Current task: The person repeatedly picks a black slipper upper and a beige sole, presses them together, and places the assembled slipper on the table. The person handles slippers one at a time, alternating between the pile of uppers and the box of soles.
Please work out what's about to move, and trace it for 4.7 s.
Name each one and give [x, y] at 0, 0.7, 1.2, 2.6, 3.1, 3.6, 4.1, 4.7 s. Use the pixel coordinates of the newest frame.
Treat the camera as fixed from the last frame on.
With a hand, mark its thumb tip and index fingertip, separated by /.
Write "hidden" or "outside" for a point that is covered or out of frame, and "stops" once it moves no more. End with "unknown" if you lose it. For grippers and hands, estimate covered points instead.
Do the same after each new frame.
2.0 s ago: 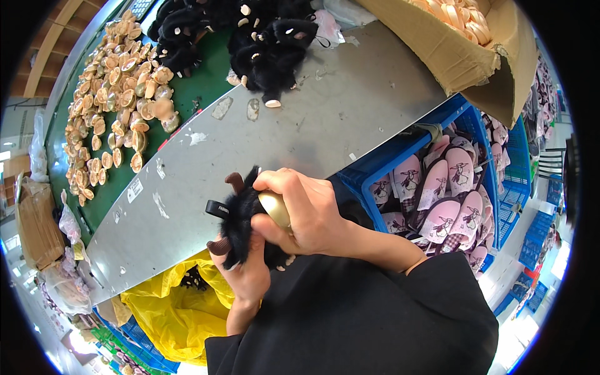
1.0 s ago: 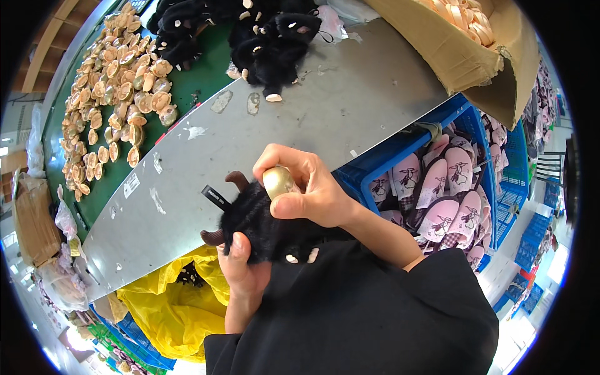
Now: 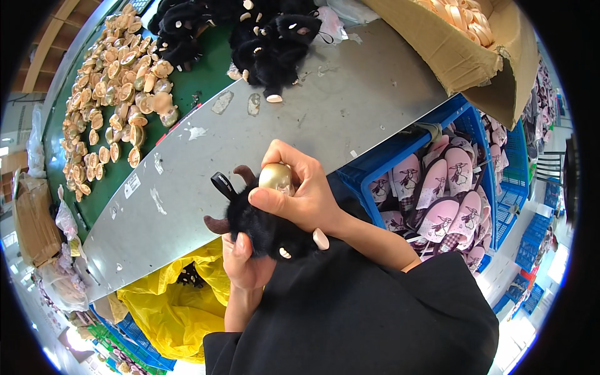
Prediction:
black horned plush toy: [264, 225] [278, 220] [278, 215] [283, 215] [282, 213] [278, 205] [265, 206] [288, 219]
gold doll face piece: [277, 180] [290, 175] [310, 197] [315, 201] [315, 201] [302, 180] [289, 204] [297, 235]
left hand: [237, 241]/[252, 193] [294, 241]/[290, 212] [273, 213]/[269, 190] [288, 210]/[283, 192] [285, 206]/[281, 194] [279, 197]/[267, 199] [277, 213]/[257, 207] [286, 232]/[271, 210]
right hand: [248, 198]/[270, 185] [264, 187]/[278, 176] [307, 191]/[292, 189] [292, 207]/[308, 184] [284, 211]/[310, 185] [273, 183]/[286, 151] [297, 216]/[279, 164] [299, 256]/[292, 220]

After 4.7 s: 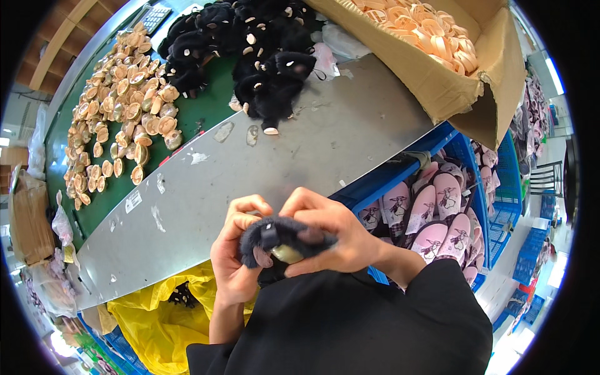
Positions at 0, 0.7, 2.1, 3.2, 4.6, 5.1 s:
black horned plush toy: [279, 239] [294, 256] [255, 221] [240, 198] [249, 225] [241, 236]
left hand: [276, 250]/[264, 230] [302, 270]/[286, 241] [273, 216]/[244, 214] [230, 218]/[213, 198] [264, 233]/[244, 206] [263, 223]/[229, 211]
right hand: [289, 273]/[283, 240] [306, 274]/[319, 263] [270, 245]/[281, 222] [386, 13]/[386, 5] [274, 233]/[214, 222] [207, 219]/[239, 220]

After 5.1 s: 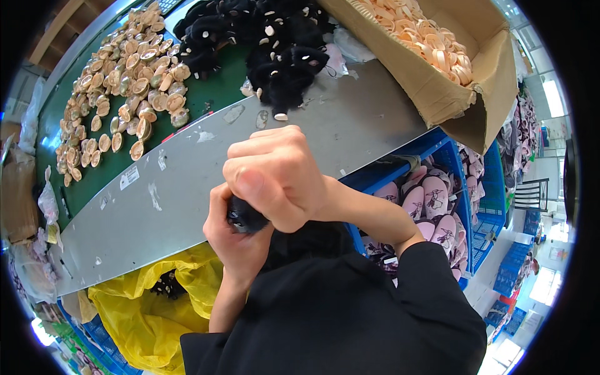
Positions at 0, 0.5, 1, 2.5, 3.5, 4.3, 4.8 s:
black horned plush toy: [247, 214] [246, 196] [256, 191] [209, 106] [190, 90] hidden hidden
gold doll face piece: [247, 88] [247, 88] [247, 88] [247, 88] [244, 90] [313, 111] [362, 130]
left hand: [273, 199]/[243, 184] [247, 196]/[230, 177] [236, 187]/[237, 187] [170, 258]/[157, 252] [173, 117]/[164, 97] [167, 225]/[151, 209] [258, 76]/[252, 65]
right hand: [238, 176]/[260, 187] [254, 134]/[249, 167] [252, 189]/[284, 177] [239, 78]/[244, 70] [244, 94]/[259, 84] [217, 93]/[221, 85] [361, 121]/[355, 115]

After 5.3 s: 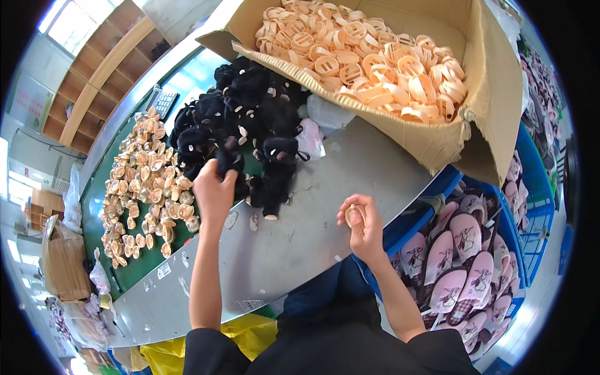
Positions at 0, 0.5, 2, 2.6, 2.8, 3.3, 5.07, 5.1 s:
black horned plush toy: [230, 165] [236, 280] [263, 298] [269, 304] [267, 301] [256, 290] [267, 297] [267, 296]
gold doll face piece: [355, 216] [269, 266] hidden hidden hidden [303, 281] [291, 290] [292, 291]
left hand: [231, 173]/[224, 170] [230, 289]/[223, 257] [251, 297]/[256, 273] [263, 323]/[271, 285] [275, 314]/[272, 280] [257, 282]/[248, 267] [274, 294]/[273, 286] [274, 295]/[272, 286]
right hand: [348, 211]/[345, 206] [241, 274]/[246, 268] [266, 283]/[276, 285] [269, 281]/[275, 276] [273, 278]/[278, 272] [295, 276]/[285, 266] [270, 296]/[280, 277] [271, 296]/[281, 279]

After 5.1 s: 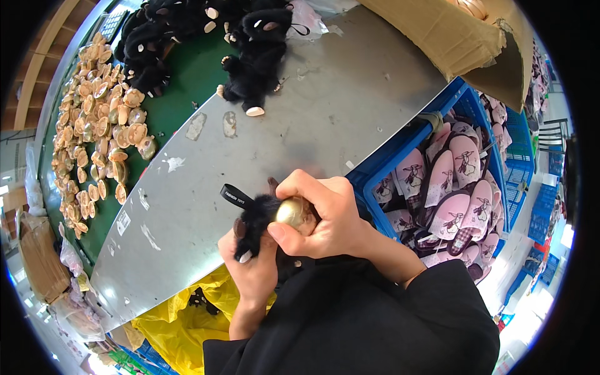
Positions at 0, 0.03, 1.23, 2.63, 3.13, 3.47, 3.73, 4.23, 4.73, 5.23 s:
black horned plush toy: [264, 230] [263, 229] [275, 212] [295, 239] [296, 259] [305, 263] [308, 275] [295, 250] [265, 227] [279, 192]
gold doll face piece: [296, 216] [298, 216] [300, 206] [319, 247] [329, 266] hidden hidden hidden hidden hidden
left hand: [272, 225]/[267, 213] [272, 226]/[267, 213] [273, 211]/[272, 191] [298, 243]/[283, 235] [292, 269]/[293, 252] [293, 271]/[285, 251] [308, 268]/[284, 266] [279, 238]/[271, 250] [275, 218]/[248, 226] [283, 216]/[259, 172]
right hand: [270, 229]/[281, 197] [273, 228]/[284, 199] [300, 187]/[297, 181] [333, 249]/[295, 219] [343, 279]/[307, 249] [306, 290]/[323, 257] [304, 291]/[324, 265] [292, 248]/[308, 236] [272, 256]/[277, 225] [309, 204]/[293, 199]

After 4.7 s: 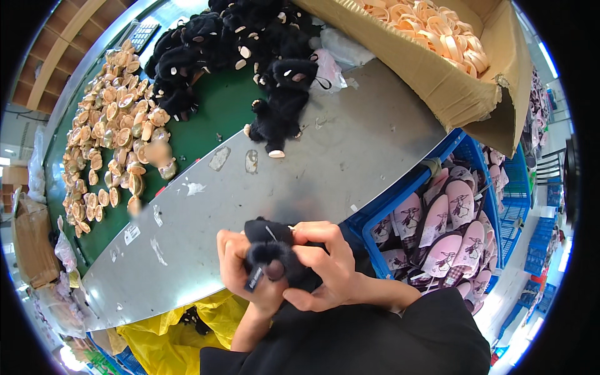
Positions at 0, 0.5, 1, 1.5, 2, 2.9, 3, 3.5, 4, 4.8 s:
black horned plush toy: [278, 255] [294, 226] [285, 226] [270, 235] [259, 240] [254, 251] [255, 257] [269, 262] [272, 250] [267, 254]
beige slotted plastic cap: hidden hidden hidden outside [286, 202] [275, 250] [275, 257] [291, 265] [273, 268] [288, 258]
left hand: [288, 248]/[262, 253] [296, 246]/[277, 208] [286, 245]/[261, 206] [282, 248]/[251, 220] [251, 250]/[237, 228] [272, 264]/[265, 240] [274, 263]/[268, 243] [286, 269]/[266, 249] [288, 268]/[260, 250] [268, 247]/[237, 237]
right hand: [281, 281]/[290, 254] [317, 239]/[306, 233] outside outside [307, 215]/[276, 204] [297, 252]/[259, 240] [297, 255]/[259, 247] [292, 279]/[271, 241] [261, 286]/[269, 243] [285, 205]/[279, 238]

